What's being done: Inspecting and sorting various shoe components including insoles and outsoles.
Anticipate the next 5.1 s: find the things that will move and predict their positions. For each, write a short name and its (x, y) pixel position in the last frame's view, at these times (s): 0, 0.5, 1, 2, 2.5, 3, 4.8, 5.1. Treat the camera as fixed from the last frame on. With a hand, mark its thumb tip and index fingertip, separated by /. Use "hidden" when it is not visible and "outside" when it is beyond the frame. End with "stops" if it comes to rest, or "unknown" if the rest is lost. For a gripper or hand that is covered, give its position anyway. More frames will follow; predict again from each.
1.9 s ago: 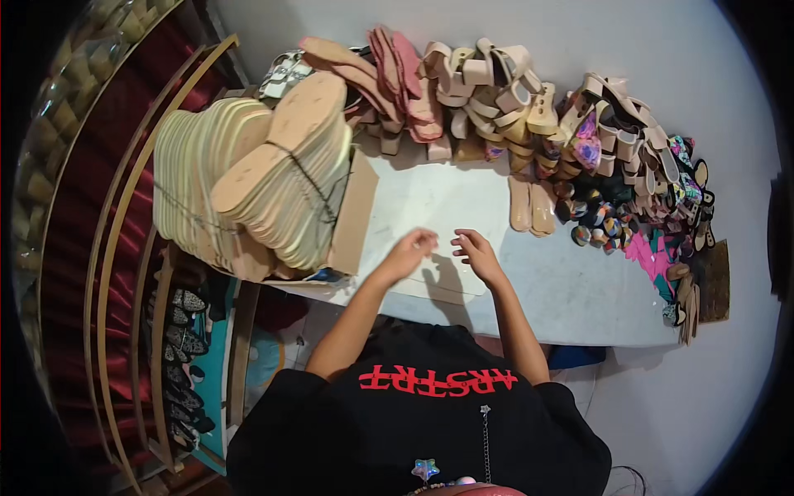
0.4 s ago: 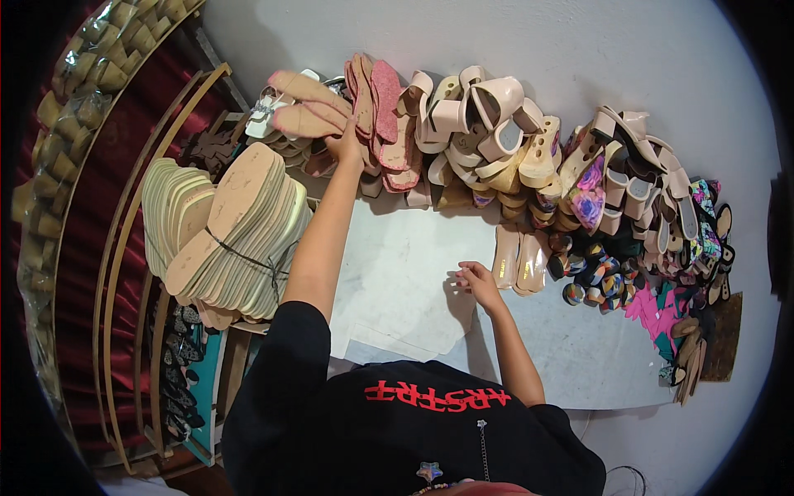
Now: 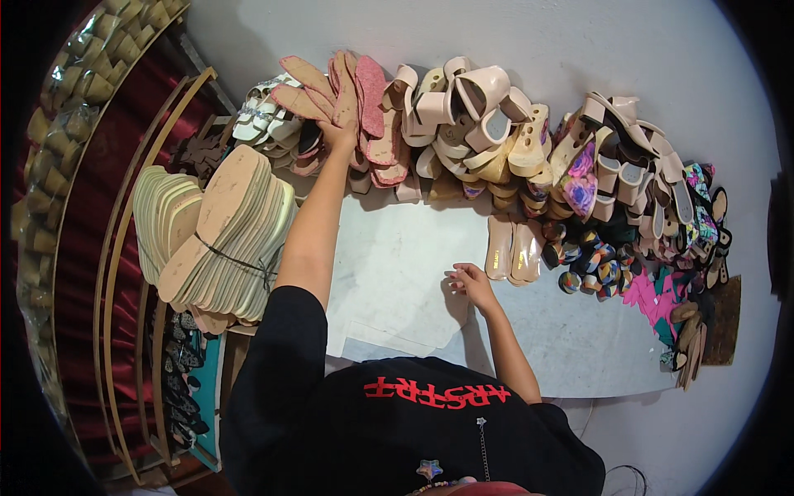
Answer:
bunch of pink glitter insoles: (337, 99) (342, 110) (359, 110) (371, 113) (361, 115) (362, 109) (433, 258) (474, 260)
bunch of tan insoles with pink edges: (385, 151) (385, 151) hidden hidden hidden hidden (392, 132) (388, 133)
left hand: (356, 121)/(323, 121) (348, 130)/(321, 127) (379, 141)/(358, 125) (325, 143)/(326, 146) (325, 127)/(331, 122) (317, 128)/(324, 122) (397, 152)/(396, 158) (397, 159)/(393, 164)
right hand: (457, 271)/(453, 268) (465, 274)/(460, 273) (377, 156)/(388, 131) (373, 134)/(396, 115) (368, 157)/(379, 130) (366, 154)/(385, 116) (438, 274)/(438, 246) (471, 281)/(479, 254)

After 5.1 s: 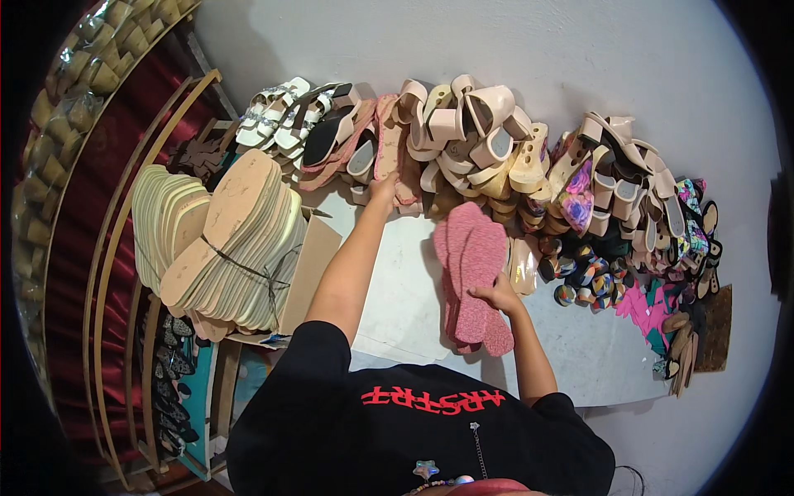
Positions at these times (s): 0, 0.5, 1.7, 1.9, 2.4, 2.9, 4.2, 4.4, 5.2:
bunch of pink glitter insoles: (474, 273) (478, 284) (478, 296) stops
bunch of tan insoles with pink edges: (391, 146) (377, 151) (398, 251) (415, 272) (432, 277) stops
beige heeled sandal with black sole: (330, 131) (330, 131) (330, 131) (330, 131) (330, 131) (325, 132) (362, 74) (356, 87) (352, 130)
stack of pink and tan insoles: (340, 154) (340, 154) (340, 154) (340, 154) (340, 154) (319, 155) (323, 126) (336, 140) (344, 195)
left hand: (399, 172)/(394, 177) (376, 168)/(368, 171) (392, 288)/(388, 281) (406, 307)/(404, 297) (385, 228)/(374, 224) (338, 167)/(336, 169) (328, 139)/(335, 146) (350, 161)/(345, 164) (364, 234)/(348, 226)
right hand: (470, 294)/(477, 268) (477, 251)/(496, 230) (406, 143)/(410, 125) (399, 174)/(399, 153) (375, 185)/(370, 159) (335, 159)/(325, 129) (366, 85)/(371, 64) (360, 96)/(364, 76) (371, 143)/(375, 126)

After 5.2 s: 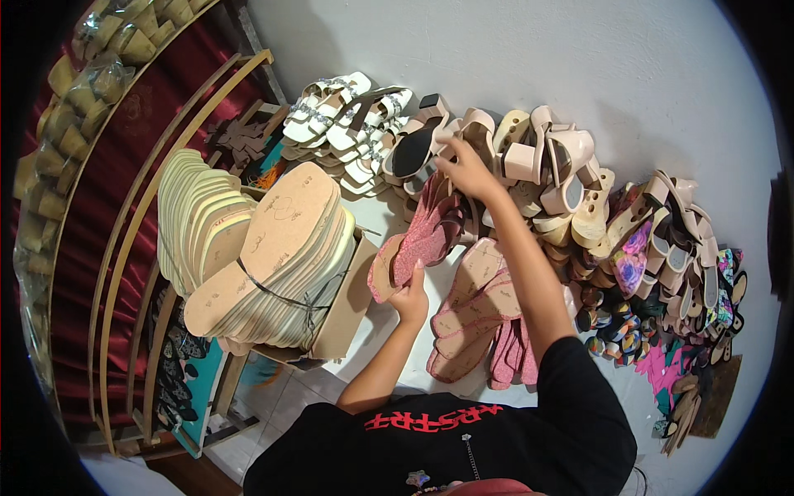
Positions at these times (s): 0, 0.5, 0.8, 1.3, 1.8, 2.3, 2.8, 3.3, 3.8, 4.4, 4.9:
stack of pink and tan insoles: (417, 239) (443, 279) (435, 325) (404, 335) (407, 336) (416, 316) (425, 333) (518, 340) stops
pink insole with brown strap: (449, 223) (468, 272) (457, 307) (430, 332) (385, 328) (390, 316) (379, 315) (415, 311) (407, 312) (415, 315) (419, 322)
pink glitter insole: hidden hidden hidden hidden hidden hidden (429, 317) (536, 332) (445, 309) (409, 300) (410, 309)
left hand: (417, 263)/(401, 251) (448, 317)/(429, 291) (417, 393)/(411, 337) (404, 343)/(390, 327) (389, 327)/(385, 307) (389, 321)/(392, 303) (391, 317)/(398, 311) (421, 307)/(416, 292) (404, 300)/(394, 286) (401, 304)/(392, 288) (406, 311)/(392, 287)
right hand: (439, 162)/(444, 143) (459, 271)/(451, 268) (445, 309)/(452, 293) (419, 334)/(430, 316) (410, 350)/(432, 335) (389, 343)/(436, 331) (405, 353)/(441, 346) (505, 356)/(538, 356) (419, 340)/(456, 312) (394, 338)/(422, 312) (507, 350)/(541, 350)

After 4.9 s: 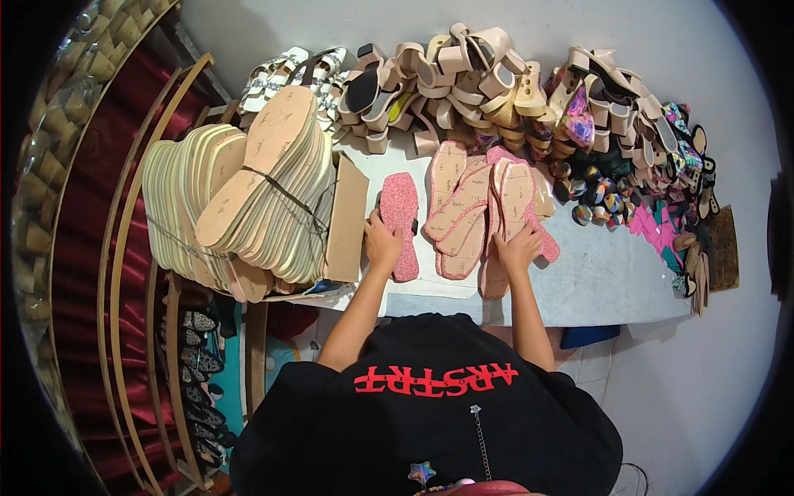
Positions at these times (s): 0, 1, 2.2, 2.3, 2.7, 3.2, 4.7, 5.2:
stack of pink and tan insoles: (509, 217) (514, 241) stops
pink glitter insole: (399, 223) (393, 224) (378, 214) (378, 214) (378, 214) (378, 214) hidden hidden
tan insole with pink edge: (515, 201) (487, 192) (400, 213) (395, 213) (398, 199) hidden (395, 215) (402, 216)
left hand: (397, 230)/(376, 213) (403, 231)/(378, 209) (408, 240)/(383, 221) (409, 243)/(382, 222) (414, 229)/(387, 212) (480, 219)/(463, 191) (397, 233)/(378, 213) (404, 237)/(383, 216)
right hand: (502, 235)/(532, 223) (470, 228)/(499, 215) (434, 234)/(451, 222) (445, 230)/(463, 220) (491, 218)/(507, 213) (521, 224)/(540, 220) (407, 252)/(410, 232) (406, 250)/(416, 229)

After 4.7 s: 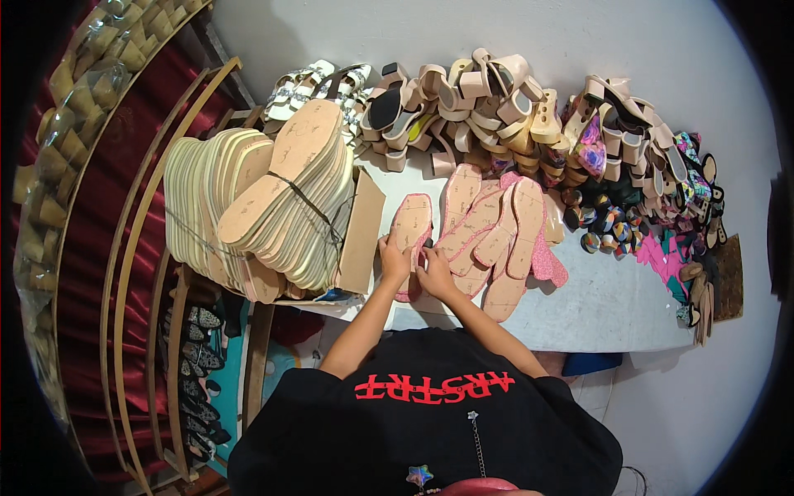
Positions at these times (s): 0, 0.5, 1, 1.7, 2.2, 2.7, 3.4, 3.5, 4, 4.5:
bunch of tan insoles with pink edges: (469, 229) (469, 229) (469, 229) (469, 229) (469, 229) (469, 229) (469, 229) (469, 229) (476, 230) (494, 231)
tan insole with pink glitter face: (526, 226) (526, 226) (526, 226) (525, 224) (525, 224) (503, 219) (488, 223) (514, 223) stops
left hand: (410, 250)/(393, 228) (416, 254)/(398, 231) (416, 253)/(396, 238) (422, 263)/(403, 236) (416, 247)/(398, 220) (418, 245)/(398, 223) (445, 243)/(440, 232) (455, 243)/(448, 229) (457, 228)/(441, 210) (486, 240)/(471, 219)
right hand: (418, 268)/(423, 249) (417, 266)/(429, 247) (437, 262)/(437, 252) (512, 257)/(535, 248) (503, 257)/(539, 246) (481, 256)/(517, 237) (467, 255)/(505, 235) (485, 254)/(525, 239) (506, 256)/(531, 248) (506, 245)/(531, 239)

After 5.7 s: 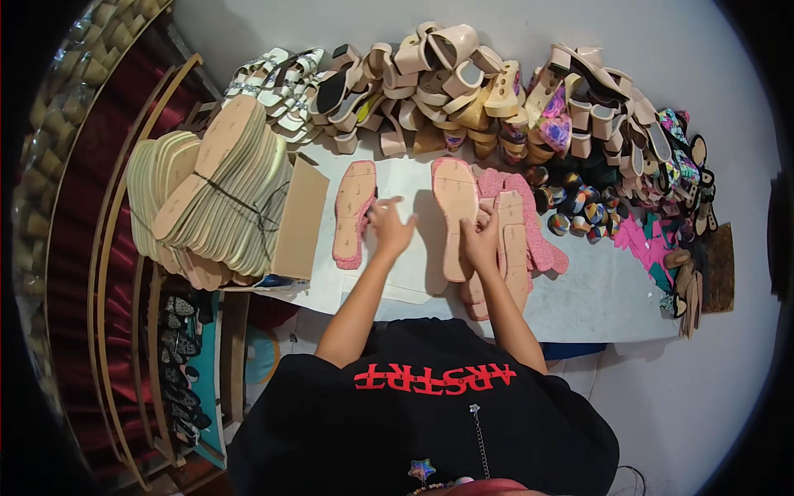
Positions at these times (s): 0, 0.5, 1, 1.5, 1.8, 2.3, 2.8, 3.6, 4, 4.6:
tan insole with pink glitter face: (455, 216) (374, 217) (368, 211) (367, 203) (367, 203) (367, 203) (367, 203) (367, 203) (379, 202) (385, 204)
tan insole with pink edge: hidden (442, 180) (442, 180) (441, 178) (444, 177) (446, 156) (394, 165) (351, 203) stops
left hand: (415, 219)/(399, 199) (362, 234)/(352, 207) (363, 231)/(354, 207) (361, 234)/(354, 211) (365, 230)/(349, 206) (373, 229)/(360, 207) (389, 213)/(388, 203) (356, 225)/(335, 207) (367, 239)/(337, 210) (364, 240)/(338, 210)
right hand: (464, 221)/(481, 207) (394, 236)/(416, 215) (392, 239)/(415, 220) (431, 192)/(450, 171) (434, 189)/(458, 168) (437, 168)/(463, 137) (379, 177)/(418, 142) (365, 234)/(371, 222) (402, 231)/(415, 216) (416, 228)/(417, 212)

